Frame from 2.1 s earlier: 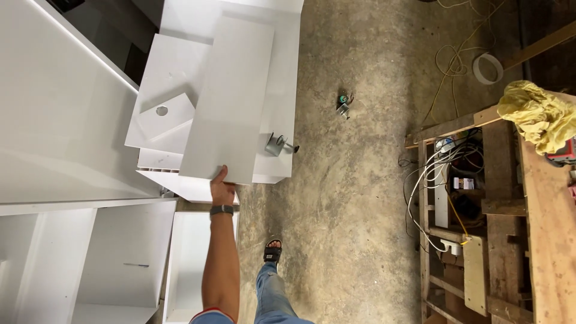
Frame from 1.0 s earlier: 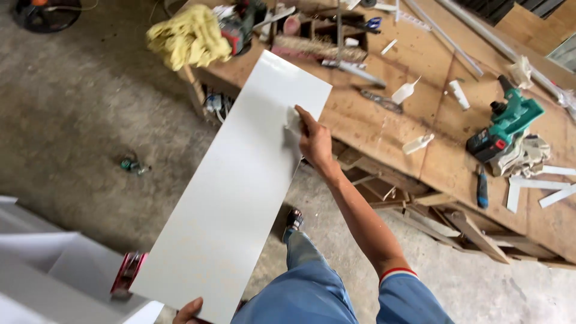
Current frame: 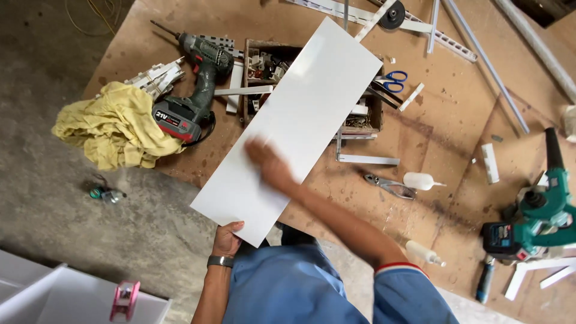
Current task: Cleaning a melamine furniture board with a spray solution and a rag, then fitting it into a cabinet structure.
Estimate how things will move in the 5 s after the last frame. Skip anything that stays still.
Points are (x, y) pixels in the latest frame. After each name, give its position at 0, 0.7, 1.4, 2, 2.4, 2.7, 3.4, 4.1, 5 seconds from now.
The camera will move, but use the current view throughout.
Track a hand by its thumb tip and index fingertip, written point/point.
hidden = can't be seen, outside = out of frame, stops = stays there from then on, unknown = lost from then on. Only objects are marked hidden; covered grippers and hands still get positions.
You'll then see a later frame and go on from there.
long glossy white melamine board: (288, 129) (302, 119) (299, 120) (297, 113) (297, 122) (291, 127) (250, 319) outside outside
small white rag: hidden hidden hidden hidden hidden (331, 90) (274, 262) outside outside
left hand: (242, 221)/(242, 210) (271, 227)/(266, 214) (272, 222)/(274, 220) (238, 221)/(257, 207) (239, 218)/(260, 203) (262, 236)/(261, 223) outside outside outside
right hand: (270, 151)/(254, 137) (287, 126)/(274, 110) (280, 133)/(267, 112) (273, 216)/(253, 202) (297, 181)/(293, 167) (305, 103)/(297, 84) (260, 270)/(254, 260) outside outside

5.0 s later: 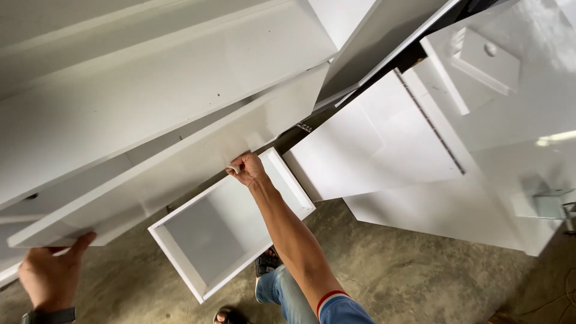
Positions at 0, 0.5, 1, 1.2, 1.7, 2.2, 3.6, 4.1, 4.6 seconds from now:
long glossy white melamine board: (184, 157) (192, 119) (160, 105) (181, 116) (181, 120) (170, 111) (178, 115) (178, 122) (169, 113)
small white rag: (235, 168) (222, 127) (208, 124) (214, 132) (214, 131) (217, 124) (218, 125) (217, 134) (222, 136)
right hand: (234, 162)/(237, 155) (236, 113)/(219, 108) (219, 109)/(208, 110) (229, 115)/(213, 107) (230, 115)/(213, 104) (234, 108)/(226, 120) (233, 109)/(215, 105) (232, 117)/(216, 106) (239, 120)/(219, 115)

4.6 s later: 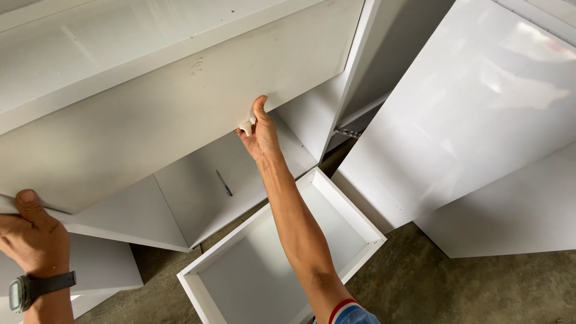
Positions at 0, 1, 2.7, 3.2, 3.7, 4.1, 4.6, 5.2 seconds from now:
long glossy white melamine board: (184, 99) (190, 103) (407, 272) hidden hidden hidden hidden hidden
small white rag: (248, 125) (249, 127) outside hidden hidden hidden hidden hidden
left hand: (34, 212)/(38, 216) (34, 208)/(60, 225) unknown
right hand: (265, 97)/(243, 102) (266, 98)/(246, 102) outside unknown

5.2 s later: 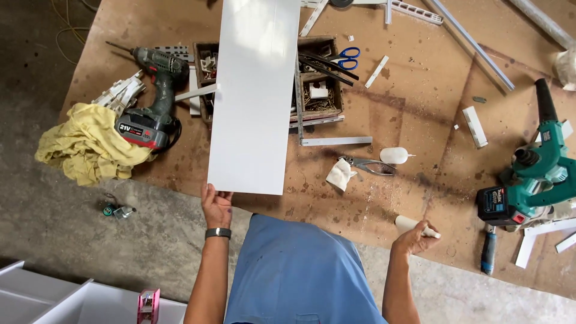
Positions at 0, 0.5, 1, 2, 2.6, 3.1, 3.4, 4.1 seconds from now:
long glossy white melamine board: (254, 86) (261, 94) (260, 97) (262, 102) (259, 121) (249, 141) (251, 142) (252, 136)
small white spray bottle: (415, 226) (335, 219) (311, 206) (255, 128) (265, 107) (268, 62) (273, 78) (317, 110)
left hand: (211, 184)/(212, 178) (238, 193)/(232, 176) (239, 190)/(231, 171) (238, 193)/(231, 178) (206, 218)/(202, 206) (172, 232)/(173, 226) (175, 236)/(175, 228) (173, 224)/(174, 218)
right hand: (420, 220)/(434, 226) (353, 202)/(340, 178) (313, 206)/(300, 170) (251, 134)/(249, 112) (262, 113)/(259, 91) (266, 72)/(266, 43) (271, 86)/(271, 60) (311, 114)/(320, 94)

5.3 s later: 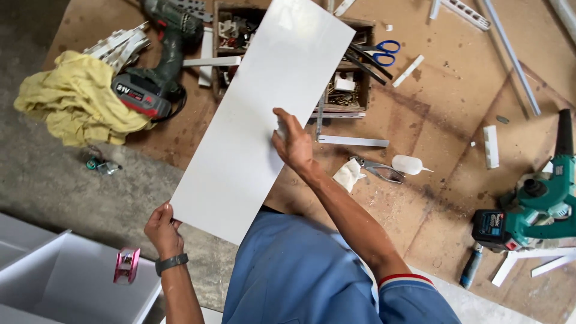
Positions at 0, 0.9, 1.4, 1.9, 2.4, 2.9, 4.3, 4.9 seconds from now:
long glossy white melamine board: (265, 117) (267, 119) (260, 120) (260, 129) (258, 128) (265, 118) (285, 99) (285, 87)
small white rag: (348, 175) (348, 175) (348, 175) (348, 175) (348, 175) (348, 175) (348, 175) (341, 158)
small white spray bottle: (282, 129) (235, 185) (219, 214) (244, 242) (267, 241) (385, 213) (420, 216) (420, 216)
left hand: (167, 204)/(170, 202) (171, 203)/(174, 200) (160, 209)/(166, 202) (159, 211)/(163, 203) (158, 208)/(159, 200) (170, 201)/(180, 199) (222, 168)/(228, 165) (219, 190)/(226, 177)
right hand: (277, 133)/(278, 111) (231, 188)/(223, 172) (220, 218)/(205, 202) (244, 243)/(230, 231) (266, 242)/(255, 232) (368, 207)/(384, 197) (345, 202)/(360, 187) (349, 166)/(346, 154)

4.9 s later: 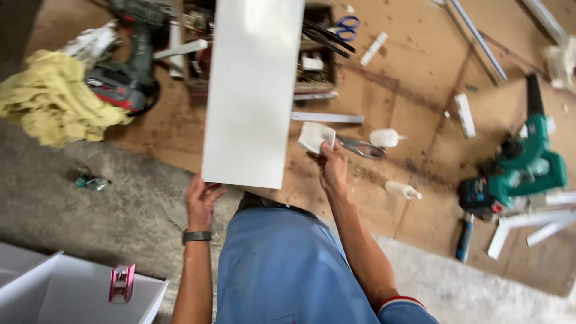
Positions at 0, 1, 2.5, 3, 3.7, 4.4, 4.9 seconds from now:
small white rag: (316, 137) (244, 56) (259, 25) (260, 43) stops
left hand: (200, 179)/(206, 167) (203, 177)/(213, 170) (221, 70)/(213, 68) (222, 64)/(218, 60) (221, 65)/(219, 64) stops
right hand: (324, 143)/(321, 132) (238, 72)/(230, 52) (253, 38)/(249, 19) (255, 57)/(251, 38) stops

